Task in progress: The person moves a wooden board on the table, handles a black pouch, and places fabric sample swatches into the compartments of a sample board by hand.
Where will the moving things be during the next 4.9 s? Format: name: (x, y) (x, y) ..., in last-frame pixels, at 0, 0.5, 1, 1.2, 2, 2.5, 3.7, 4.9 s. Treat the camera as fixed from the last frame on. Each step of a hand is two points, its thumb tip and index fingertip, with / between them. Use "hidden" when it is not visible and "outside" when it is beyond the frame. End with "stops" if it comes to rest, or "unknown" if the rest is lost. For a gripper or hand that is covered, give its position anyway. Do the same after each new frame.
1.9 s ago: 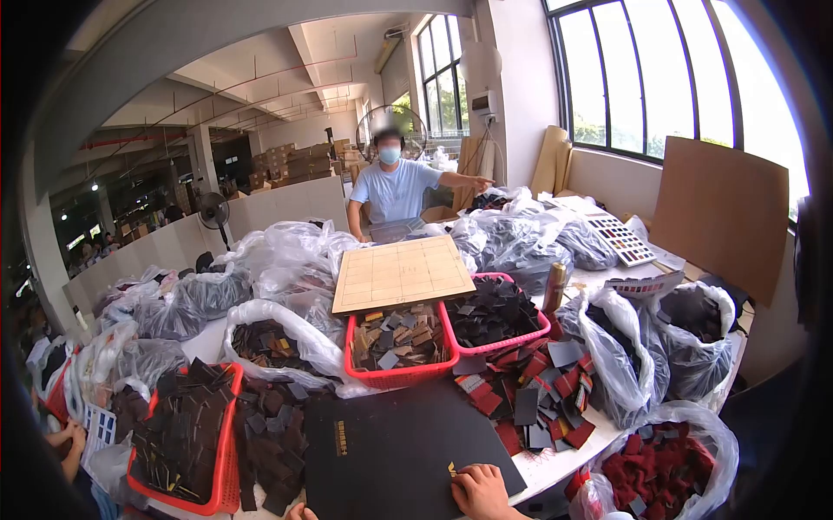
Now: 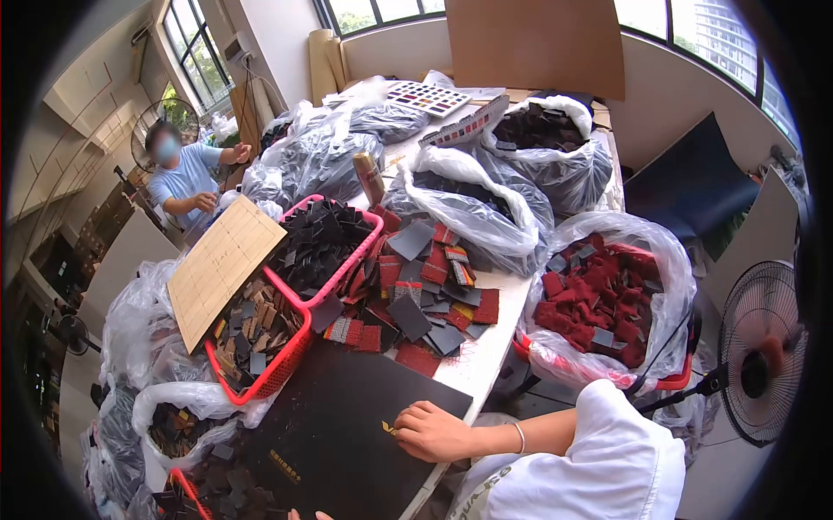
black pouch with strap: hidden hidden (690, 328) (690, 328) (690, 328) (692, 339) (714, 296) (517, 422)
left hand: (320, 513)/(295, 512) (382, 404)/(362, 388) (380, 412)/(363, 396) (379, 412)/(362, 397) (378, 406)/(360, 397) (397, 406)/(372, 394) (456, 386)/(438, 369) (531, 448)/(492, 419)
right hand: (404, 446)/(402, 437) (416, 447)/(417, 438) (497, 447)/(500, 441) (505, 443)/(507, 437) (685, 337)/(693, 330) (689, 312)/(702, 296) (748, 254)/(756, 253) (520, 382)/(521, 369)

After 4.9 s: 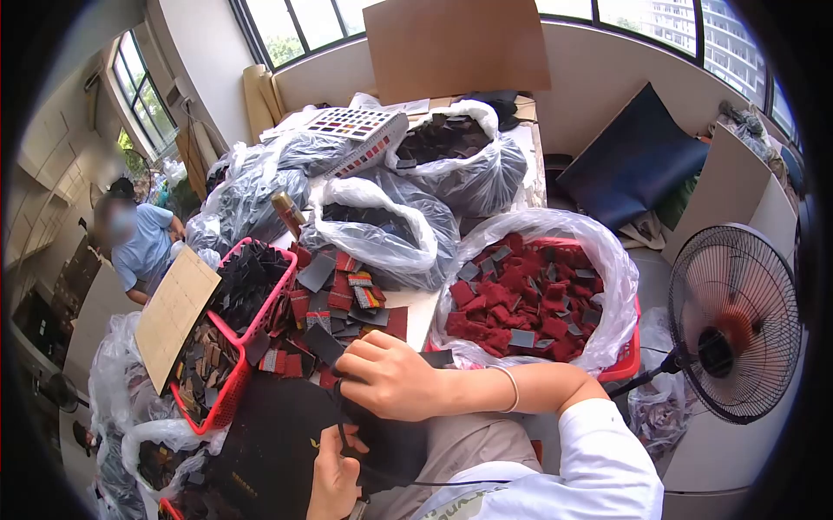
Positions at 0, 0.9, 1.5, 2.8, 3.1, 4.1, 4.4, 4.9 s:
black pouch with strap: (384, 435) (310, 315) (354, 211) (367, 221) (293, 273) (441, 314) (598, 303) (687, 385)
left hand: (352, 459)/(356, 432) (275, 335)/(284, 330) (307, 190)/(329, 192) (327, 193)/(337, 200) (237, 241)/(244, 259) (395, 255)/(405, 296) (587, 229)/(604, 266) (720, 356)/(718, 382)
right hand: (359, 400)/(357, 389) (270, 330)/(276, 326) (323, 198)/(327, 198) (540, 211)/(539, 204) (621, 395)/(622, 391) outside outside outside

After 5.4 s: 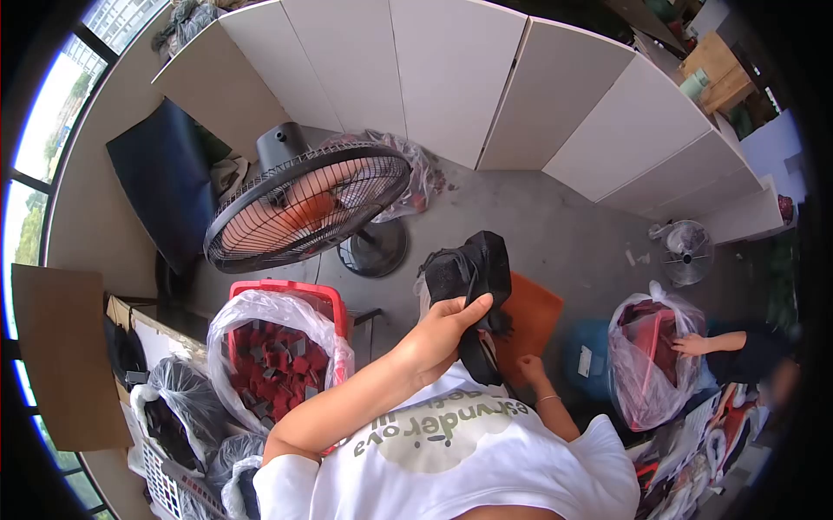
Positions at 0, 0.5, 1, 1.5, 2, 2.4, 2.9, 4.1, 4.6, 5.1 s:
black pouch with strap: (469, 276) (474, 109) (411, 90) (383, 66) (334, 73) (277, 86) (188, 170) (98, 295) (106, 331) (104, 352)
left hand: (486, 297)/(497, 309) (492, 118)/(502, 124) (427, 71)/(438, 75) (385, 50)/(399, 52) (343, 53)/(355, 50) (280, 66)/(291, 61) (191, 164)/(193, 160) (98, 296)/(98, 290) (101, 329)/(100, 327) (97, 350)/(98, 348)
right hand: (516, 364)/(518, 363) (547, 206)/(546, 206) (457, 63)/(454, 66) (376, 52)/(373, 56) (323, 42)/(322, 48) (238, 49)/(235, 55) (146, 154)/(146, 157) (95, 310)/(97, 311) (114, 373)/(112, 377) (115, 373)/(114, 384)

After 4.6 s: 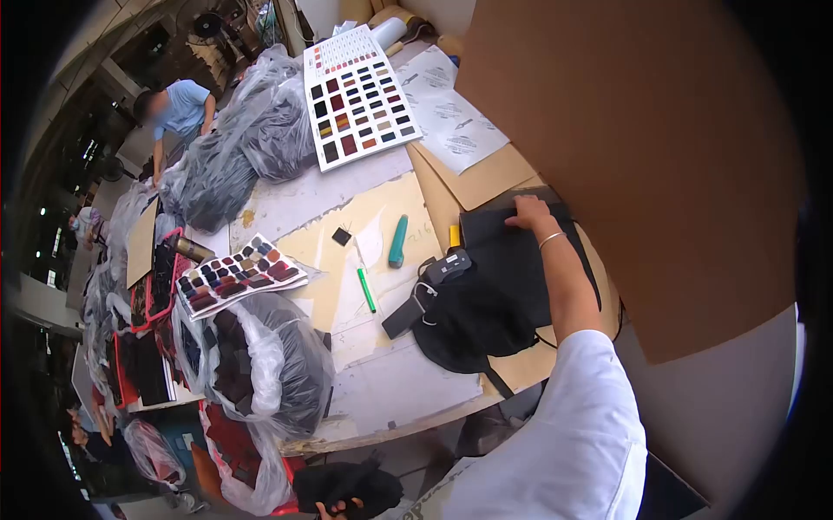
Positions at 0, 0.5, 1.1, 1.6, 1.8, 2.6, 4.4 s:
black pouch with strap: (345, 486) (356, 430) (352, 427) (339, 425) (334, 434) (340, 434) hidden
folded black checkered leather sheet: (534, 260) (523, 262) (530, 258) (518, 264) (524, 271) (499, 244) hidden
left hand: (318, 506)/(332, 505) (327, 458)/(342, 452) (320, 453)/(339, 453) (315, 451)/(331, 445) (311, 459)/(329, 458) (319, 457)/(329, 450) unknown
right hand: (509, 223)/(519, 199) (509, 223)/(515, 181) (514, 224)/(508, 191) (504, 244)/(487, 204) (503, 241)/(492, 208) (495, 208)/(486, 185) unknown

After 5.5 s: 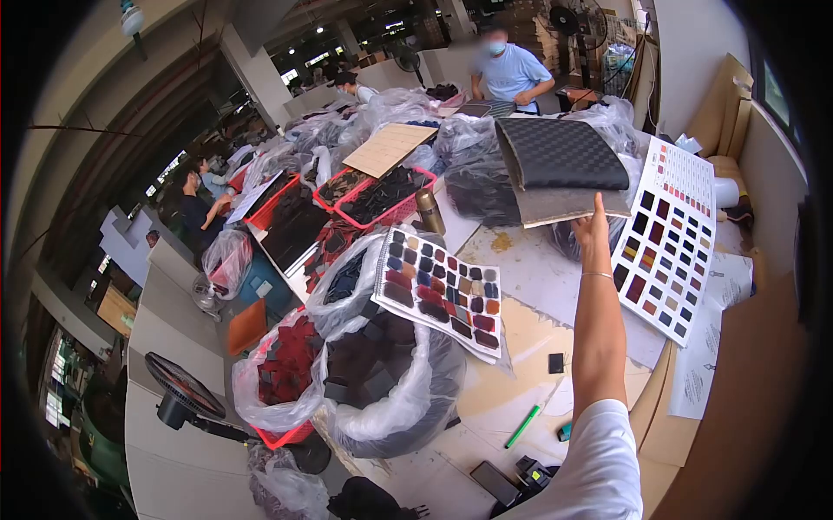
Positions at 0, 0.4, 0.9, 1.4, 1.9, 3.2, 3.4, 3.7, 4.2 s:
black pouch with strap: hidden (372, 515) outside outside outside (166, 515) (152, 493) (136, 454) (140, 402)

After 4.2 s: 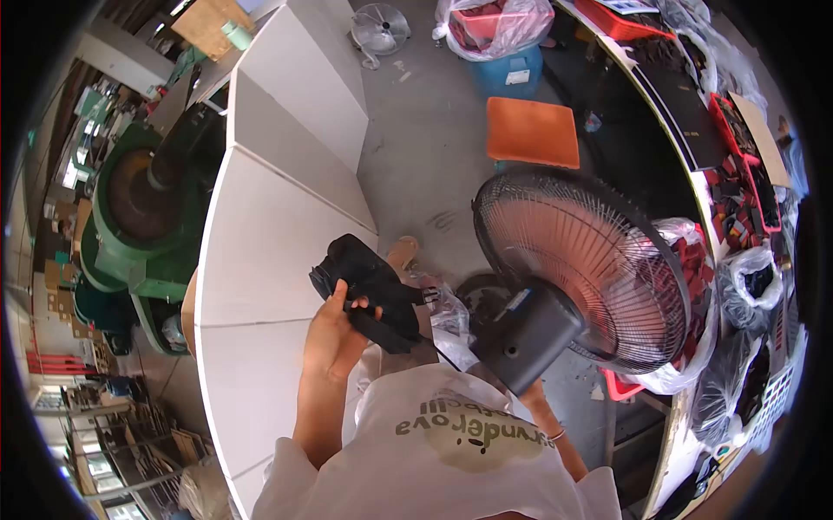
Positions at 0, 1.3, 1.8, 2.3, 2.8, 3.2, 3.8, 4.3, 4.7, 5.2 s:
black pouch with strap: (367, 290) (502, 32) (564, 1) (691, 97) (765, 161) (767, 200) (771, 296) (730, 327) (737, 328) (750, 306)
clear plastic bag of red swatches: (677, 299) (677, 299) (677, 299) (675, 299) (662, 304) (657, 314) (676, 303) (665, 309) (659, 305) (659, 305)
left hand: (335, 280)/(351, 293) (499, 20)/(492, 26) outside (687, 80)/(684, 83) (760, 147)/(756, 149) (765, 190)/(761, 191) (766, 291)/(763, 282) (721, 338)/(718, 327) (719, 316)/(722, 315) (727, 205)/(730, 211)
right hand: (507, 372)/(520, 351) (503, 56)/(510, 61) outside/(589, 3) (659, 226)/(658, 239) (715, 299)/(717, 311) (716, 313)/(715, 319) (703, 311)/(703, 310) (700, 312)/(700, 310) (713, 324)/(714, 341) (729, 322)/(727, 344)

